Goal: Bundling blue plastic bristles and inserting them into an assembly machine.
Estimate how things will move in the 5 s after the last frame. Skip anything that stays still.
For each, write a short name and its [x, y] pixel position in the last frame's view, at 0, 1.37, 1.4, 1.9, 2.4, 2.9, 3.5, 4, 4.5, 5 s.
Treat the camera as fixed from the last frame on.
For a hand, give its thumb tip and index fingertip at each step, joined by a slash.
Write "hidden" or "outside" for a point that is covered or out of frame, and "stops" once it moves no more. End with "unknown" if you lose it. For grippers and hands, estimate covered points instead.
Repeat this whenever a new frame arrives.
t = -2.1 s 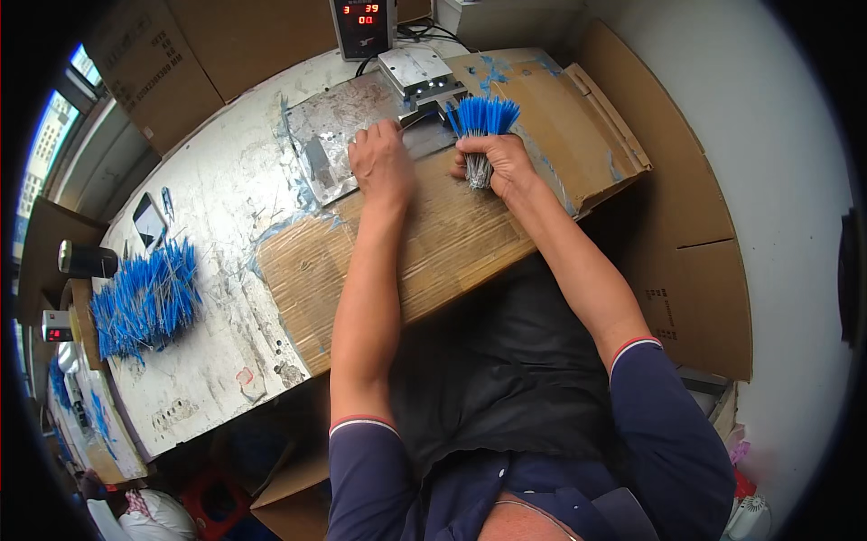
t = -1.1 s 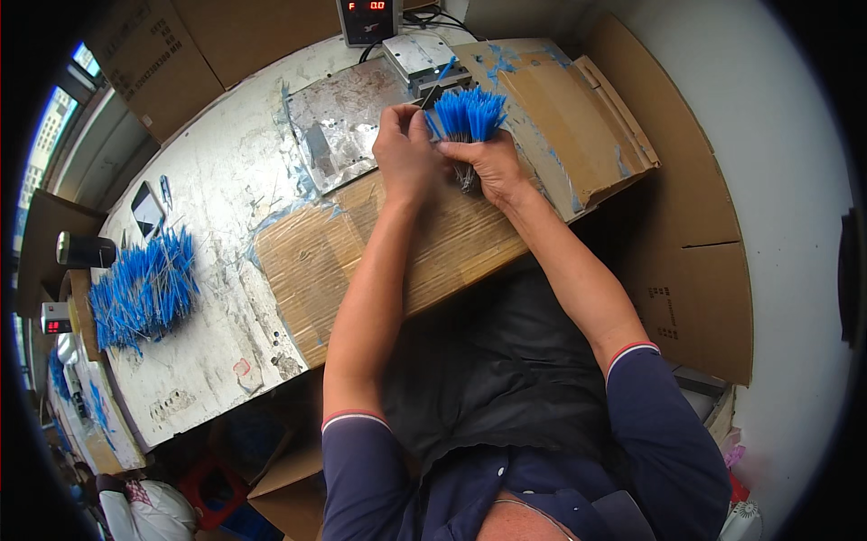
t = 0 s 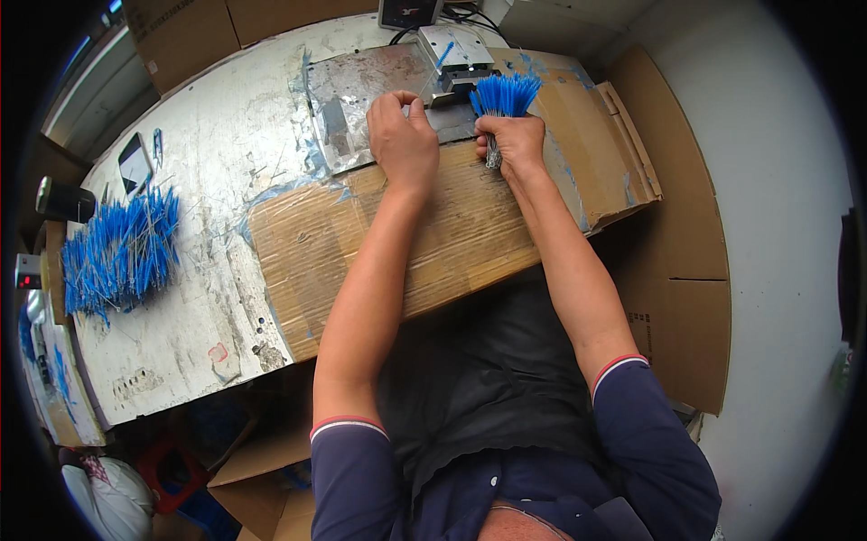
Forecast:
small bunch of blue bristles: [442, 62] [430, 69] [431, 70] [461, 88] [456, 95] [444, 79] [461, 94] [462, 96] [437, 71] [452, 85]
left hand: [419, 100]/[410, 99] [399, 101]/[395, 100] [399, 101]/[395, 99] [430, 104]/[425, 102] [430, 109]/[426, 106] [413, 101]/[410, 99] [437, 106]/[432, 103] [433, 111]/[428, 109] [414, 97]/[408, 99] [429, 104]/[423, 104]

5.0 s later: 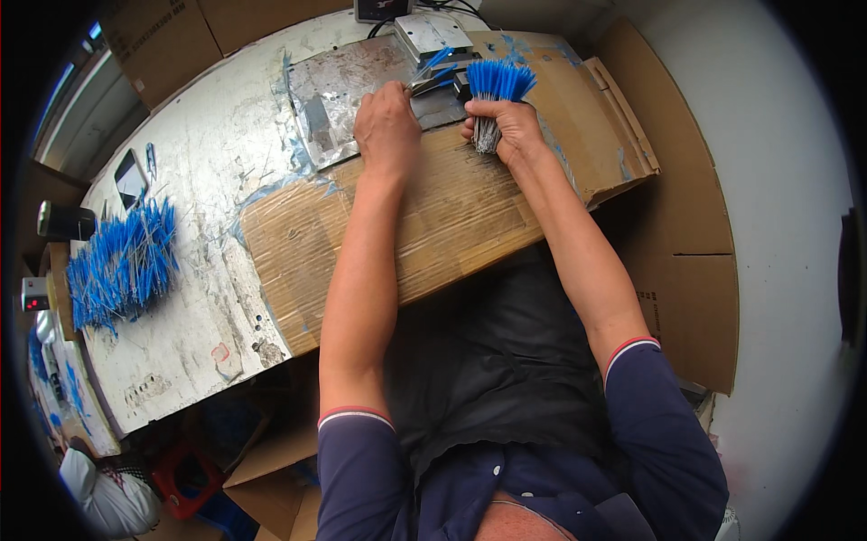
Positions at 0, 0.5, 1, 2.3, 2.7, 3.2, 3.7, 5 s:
small bunch of blue bristles: [432, 72] [434, 77] [414, 56] [428, 59] [465, 64] [406, 48] [418, 53] [424, 64]
left hand: [410, 93]/[404, 93] [415, 96]/[407, 98] [397, 86]/[389, 90] [406, 86]/[402, 89] [437, 90]/[435, 90] [395, 81]/[394, 84] [402, 83]/[397, 84] [406, 91]/[400, 93]
right hand: [469, 103]/[476, 104] [471, 110]/[476, 113] [459, 106]/[466, 109] [465, 119]/[471, 120] [460, 122]/[460, 123] [458, 103]/[462, 105] [462, 104]/[464, 102] [464, 109]/[471, 111]

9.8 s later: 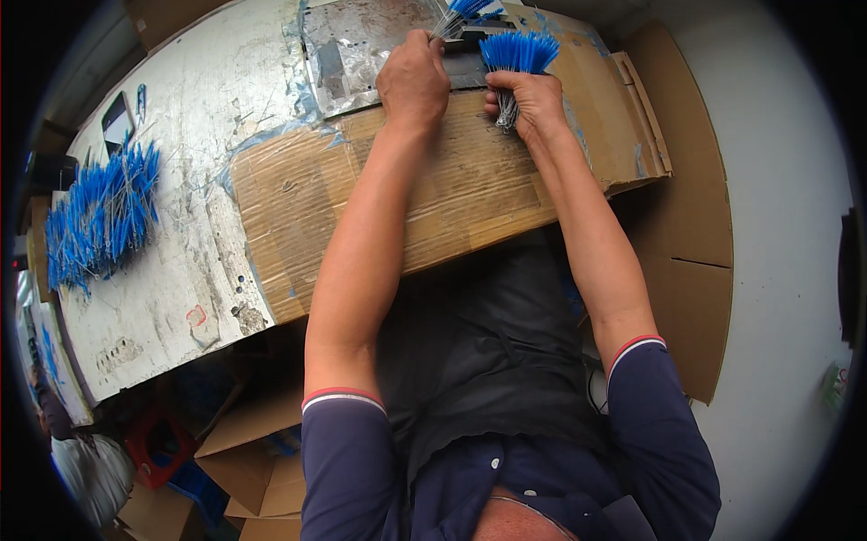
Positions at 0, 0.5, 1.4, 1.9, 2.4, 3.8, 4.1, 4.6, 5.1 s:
large bundle of blue bristles: [516, 69] [515, 63] [536, 74] [520, 71] [510, 80] [516, 65] [516, 58] [521, 64] [523, 74]
small bunch of blue bristles: [458, 15] [449, 16] [470, 36] [456, 16] [473, 20] [413, 2] [418, 3] [460, 21] [464, 35]
left hand: [437, 40]/[430, 44] [432, 37]/[423, 39] [440, 51]/[436, 53] [434, 44]/[426, 49] [460, 45]/[463, 47] [420, 37]/[419, 41] [421, 37]/[417, 41] [444, 51]/[436, 53] [436, 64]/[439, 57]
right hand: [490, 75]/[494, 79] [489, 70]/[491, 73] [507, 78]/[511, 76] [493, 78]/[498, 76] [487, 90]/[488, 85] [485, 75]/[491, 77] [485, 68]/[489, 70] [496, 67]/[499, 69] [504, 78]/[503, 79]

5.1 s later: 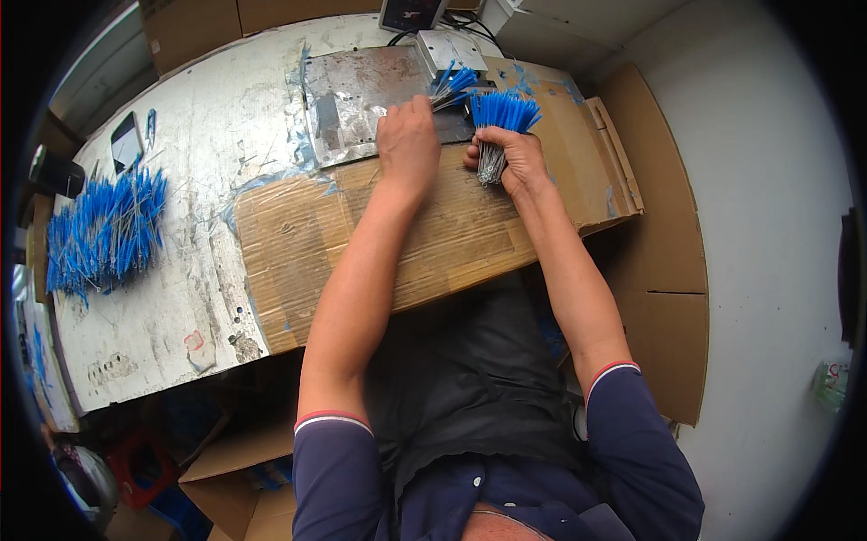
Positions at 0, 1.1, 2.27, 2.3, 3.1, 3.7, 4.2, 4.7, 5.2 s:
large bundle of blue bristles: [500, 127] [489, 112] [495, 128] [495, 128] [490, 110] [499, 120] [502, 128] [493, 116] [490, 109]
small bunch of blue bristles: [447, 91] [437, 73] [443, 89] [439, 87] [435, 74] [444, 82] [448, 92] [436, 74] [437, 73]
left hand: [421, 118]/[425, 112] [409, 109]/[413, 102] [415, 118]/[419, 113] [414, 119]/[417, 113] [411, 106]/[412, 103] [415, 112]/[417, 107] [414, 116]/[419, 111] [415, 103]/[413, 102] [413, 101]/[412, 100]
right hand: [482, 131]/[482, 133] [468, 124]/[468, 127] [473, 135]/[476, 138] [473, 136]/[476, 139] [466, 121]/[469, 124] [474, 124]/[478, 126] [475, 134]/[482, 136] [467, 127]/[474, 129] [464, 119]/[471, 121]

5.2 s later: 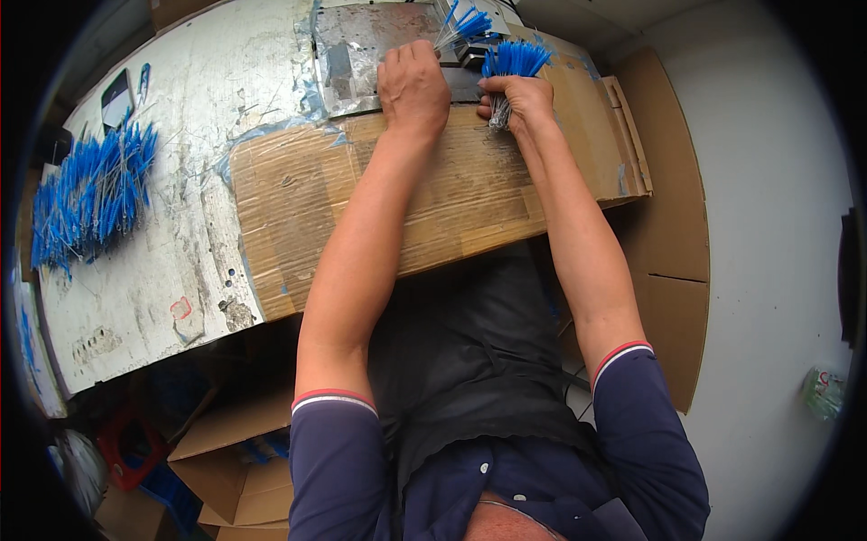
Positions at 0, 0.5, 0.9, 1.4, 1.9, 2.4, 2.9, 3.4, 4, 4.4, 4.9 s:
large bundle of blue bristles: [509, 74] [512, 78] [516, 89] [526, 94] [532, 96] [535, 98] [510, 96] [498, 96] [504, 107] [503, 107] [514, 90]
small bunch of blue bristles: [459, 31] [470, 42] [476, 49] [471, 48] [479, 74] [477, 82] [443, 41] [457, 42] [466, 43] [464, 43] [444, 31]
left hand: [431, 58]/[431, 56] [450, 63]/[441, 66] [454, 65]/[445, 66] [450, 68]/[453, 71] [450, 88]/[453, 94] [449, 96]/[446, 101] [439, 70]/[445, 78] [447, 72]/[451, 74] [452, 68]/[448, 65] [450, 69]/[445, 68] [435, 60]/[432, 62]
right hand: [482, 82]/[489, 84] [487, 68]/[489, 75] [490, 80]/[495, 84] [507, 82]/[506, 79] [512, 87]/[510, 81] [513, 90]/[515, 88] [491, 98]/[492, 86] [472, 108]/[472, 97] [477, 115]/[477, 112] [479, 114]/[482, 109] [490, 100]/[491, 101]

